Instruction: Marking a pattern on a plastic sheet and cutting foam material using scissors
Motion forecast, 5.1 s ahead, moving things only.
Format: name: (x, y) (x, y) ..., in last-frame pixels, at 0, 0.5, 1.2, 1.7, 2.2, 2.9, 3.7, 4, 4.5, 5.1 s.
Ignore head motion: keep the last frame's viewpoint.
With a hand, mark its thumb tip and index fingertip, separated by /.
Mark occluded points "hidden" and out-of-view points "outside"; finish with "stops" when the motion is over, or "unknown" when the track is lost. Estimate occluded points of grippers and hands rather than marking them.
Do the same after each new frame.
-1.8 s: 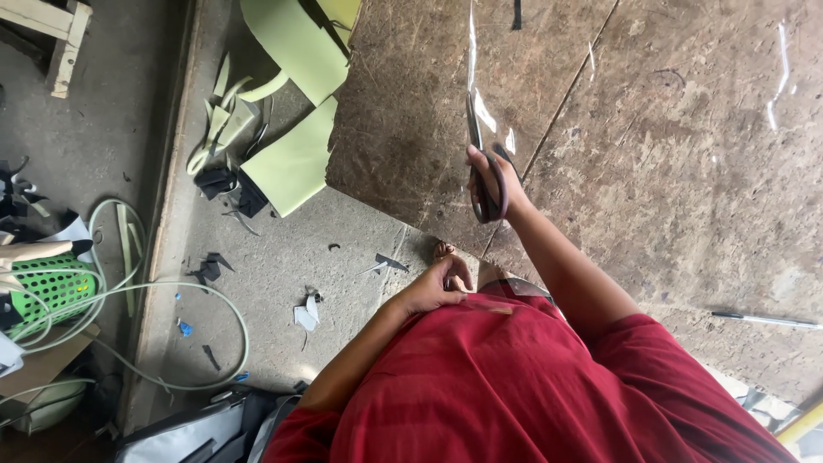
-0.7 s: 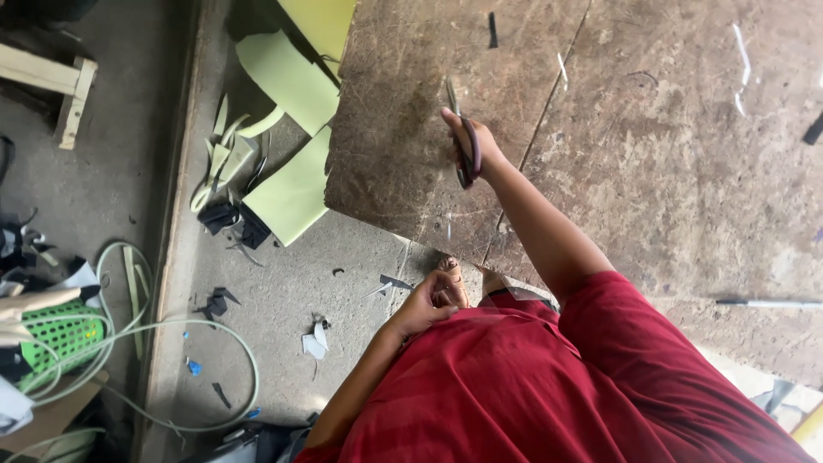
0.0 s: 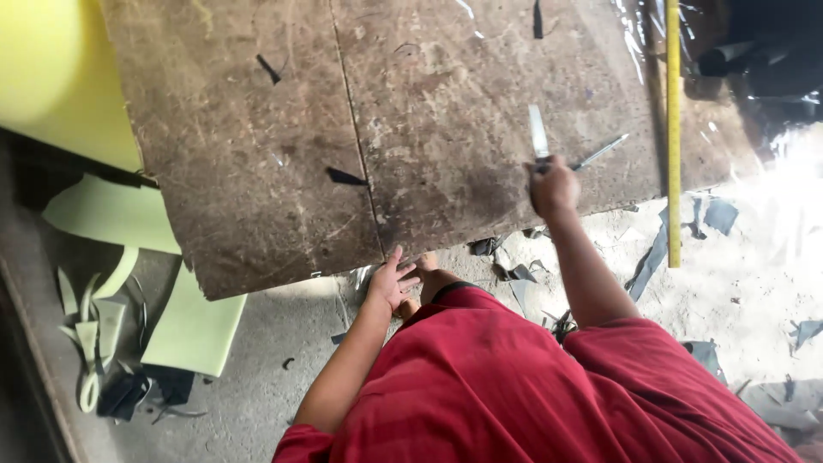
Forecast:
large dark-handled scissors: (541, 161) (600, 148) (580, 237) (543, 233) (544, 231) (551, 224) (567, 199) (570, 184) (574, 168) (577, 143)
clear plastic sheet: (437, 135) (437, 135) (437, 135) (432, 142) (437, 142) (449, 149) (463, 149) (465, 147) (470, 143) (469, 141)
left hand: (399, 245)/(407, 257) (394, 248)/(397, 255) (518, 214)/(515, 193) (517, 204)/(513, 207) (528, 221)/(525, 222) (531, 231)/(529, 234) (531, 248)/(526, 252) (532, 256)/(524, 258) (532, 256)/(525, 259) (529, 265)/(523, 266)
right hand: (521, 167)/(540, 169) (595, 147)/(607, 150) (567, 233)/(564, 249) (536, 218)/(524, 236) (541, 216)/(524, 232) (545, 214)/(535, 231) (562, 177)/(549, 202) (564, 166)/(558, 189) (565, 149)/(561, 174) (565, 125)/(565, 150)

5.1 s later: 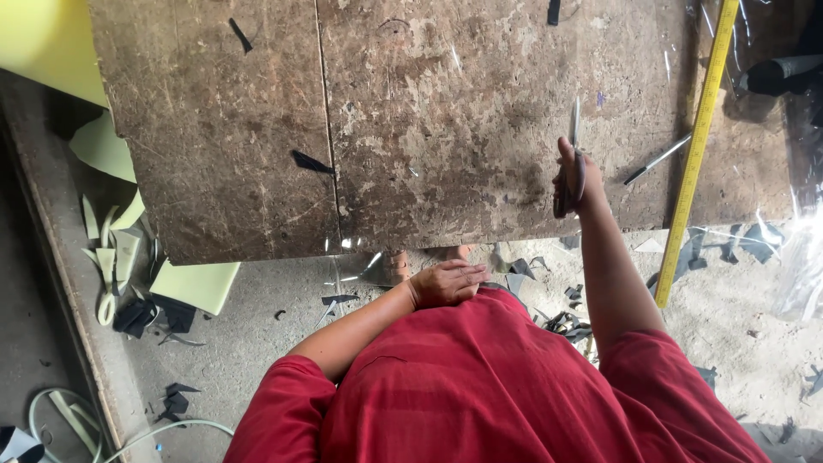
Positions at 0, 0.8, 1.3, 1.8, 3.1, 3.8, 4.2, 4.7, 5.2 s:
large dark-handled scissors: (572, 157) (578, 113) (602, 73) (516, 305) (465, 278) (450, 249) (438, 231) (434, 215) (438, 191)
clear plastic sheet: (450, 139) (439, 139) (440, 148) (435, 165) (425, 169) (409, 163) (402, 166) (396, 168) (391, 173)
left hand: (478, 288)/(475, 287) (482, 273)/(479, 270) (468, 281)/(463, 277) (434, 258)/(432, 257) (420, 259)/(420, 260) (429, 261)/(428, 261) (433, 268)/(431, 267) stops
right hand: (561, 135)/(560, 161) (564, 84)/(566, 115) (590, 56)/(584, 83) (504, 314)/(505, 312) (452, 279)/(452, 291) (440, 239)/(441, 256) (427, 225)/(431, 241) (423, 208)/(427, 224) (428, 195)/(442, 204)

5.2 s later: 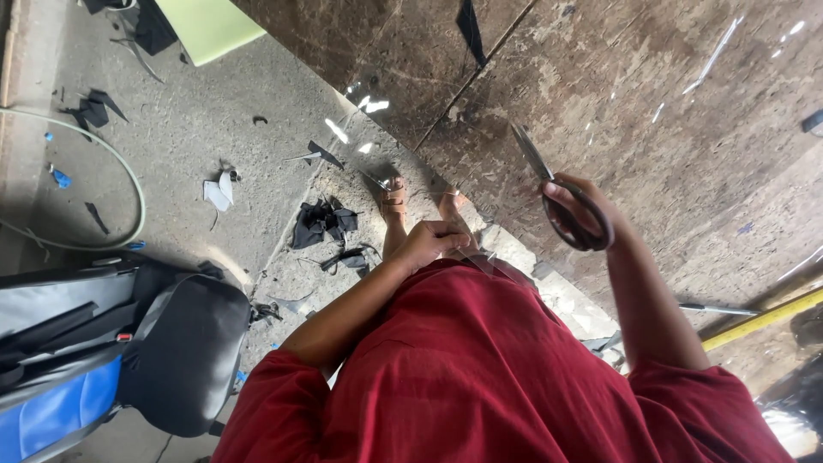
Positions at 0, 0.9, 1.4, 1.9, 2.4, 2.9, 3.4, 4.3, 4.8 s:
large dark-handled scissors: (556, 188) (646, 263) (413, 281) (386, 215) (399, 215) (412, 216) (427, 212) (436, 201) (451, 185)
clear plastic sheet: (534, 129) (531, 114) (496, 101) (476, 92) (482, 87) (487, 84) (487, 81) (491, 79) (481, 76)
left hand: (472, 241)/(472, 237) (412, 174)/(425, 168) (415, 175)/(404, 172) (406, 182)/(393, 182) (396, 190)/(385, 186) (391, 191)/(378, 185) (386, 193)/(373, 189) (382, 189)/(375, 182) (376, 159)/(407, 139)
right hand: (544, 183)/(545, 200) (623, 270)/(617, 259) (408, 270)/(406, 261) (387, 210)/(380, 196) (398, 205)/(386, 201) (409, 206)/(397, 208) (424, 202)/(416, 198) (438, 192)/(423, 190) (462, 178)/(437, 169)

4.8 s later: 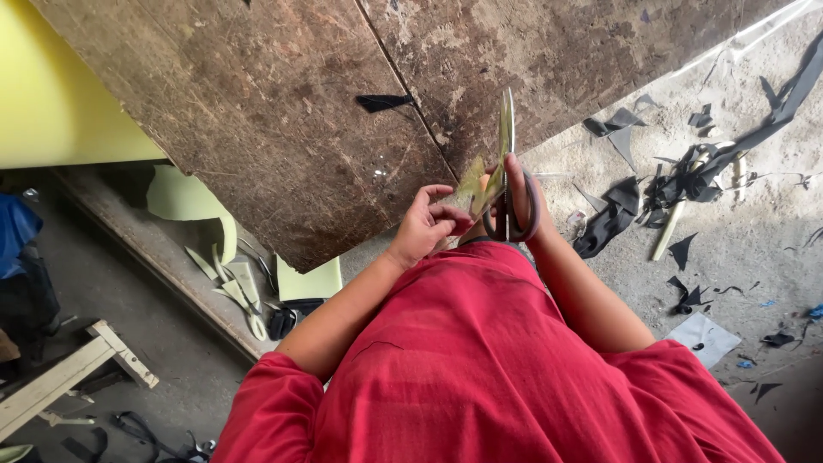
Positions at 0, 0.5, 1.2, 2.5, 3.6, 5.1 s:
large dark-handled scissors: (509, 167) (503, 164) (495, 161) (570, 240) (544, 112) (519, 107)
clear plastic sheet: (424, 103) (422, 99) (414, 98) (441, 118) (475, 112) (459, 115)
left hand: (456, 225)/(450, 190) (444, 222)/(444, 179) (430, 217)/(438, 182) (458, 251)/(460, 258) (483, 203)/(484, 196) (493, 198)/(496, 190)
right hand: (507, 156)/(488, 173) (504, 151)/(479, 170) (511, 143)/(471, 158) (551, 256)/(556, 236) (556, 135)/(552, 121) (539, 123)/(528, 120)

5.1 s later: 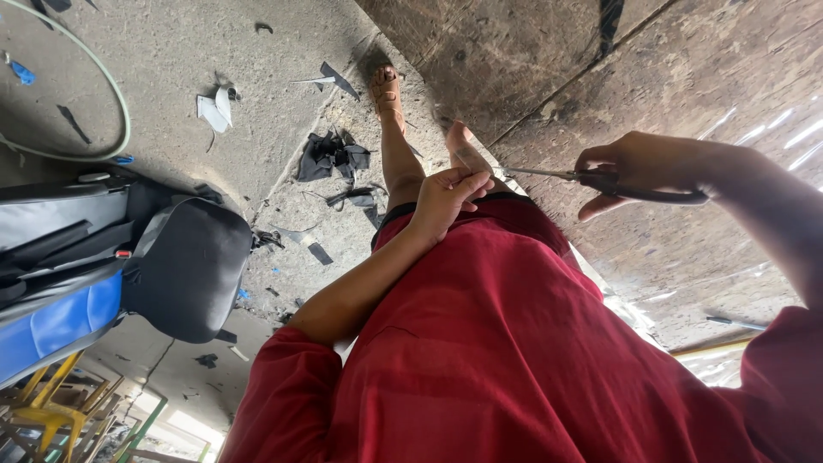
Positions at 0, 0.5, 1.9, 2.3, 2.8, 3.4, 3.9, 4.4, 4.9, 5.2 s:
large dark-handled scissors: (598, 181) (573, 196) (511, 207) (488, 209) (458, 208) (428, 186) (419, 175) (455, 257) (471, 262) (451, 196)
clear plastic sheet: (579, 109) (578, 105) (559, 112) (551, 117) (532, 111) (505, 104) (496, 95) (550, 108) (612, 87) (612, 71)
left hand: (484, 177)/(489, 174) (487, 178)/(488, 175) (450, 153)/(448, 154) (449, 163)/(449, 163) (429, 171)/(429, 169) (403, 176)/(405, 174) (384, 177)/(391, 174) (443, 173)/(453, 174) (550, 157)/(582, 158) (502, 173)/(510, 195)
right hand: (587, 210)/(579, 190) (556, 225)/(551, 196) (488, 220)/(495, 200) (465, 214)/(473, 200) (433, 202)/(441, 199) (408, 176)/(415, 182) (400, 167)/(407, 168) (435, 265)/(442, 248) (457, 247)/(466, 247) (454, 167)/(460, 182)

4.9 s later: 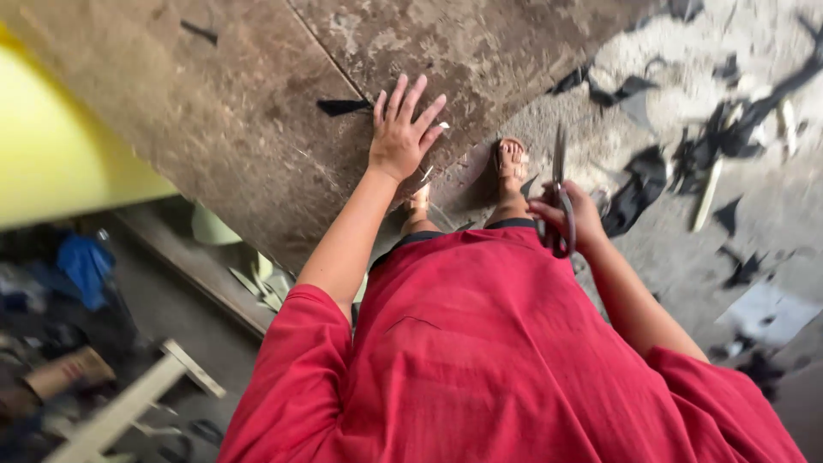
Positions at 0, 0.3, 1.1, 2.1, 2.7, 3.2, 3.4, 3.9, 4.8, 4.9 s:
large dark-handled scissors: (559, 190) (487, 199) (497, 192) (489, 209) (475, 215) (534, 182) (603, 134) (728, 75) outside outside
clear plastic sheet: (386, 90) (379, 90) (389, 79) (375, 72) (376, 66) (408, 35) outside (443, 20) (518, 1) (514, 4)
left hand: (443, 125)/(445, 97) (458, 161)/(473, 158) (471, 186)/(486, 176) (460, 169)/(459, 167) (455, 168)/(455, 167) (492, 142)/(496, 136) (534, 77)/(540, 81) (585, 82)/(585, 85) (588, 101)/(582, 101) (589, 98)/(584, 101)
right hand: (532, 204)/(544, 191) (455, 197)/(481, 187) (461, 182)/(492, 178) (458, 210)/(490, 193) (451, 225)/(480, 207) (542, 166)/(526, 170) (608, 118)/(591, 125) (697, 81)/(701, 72) outside outside

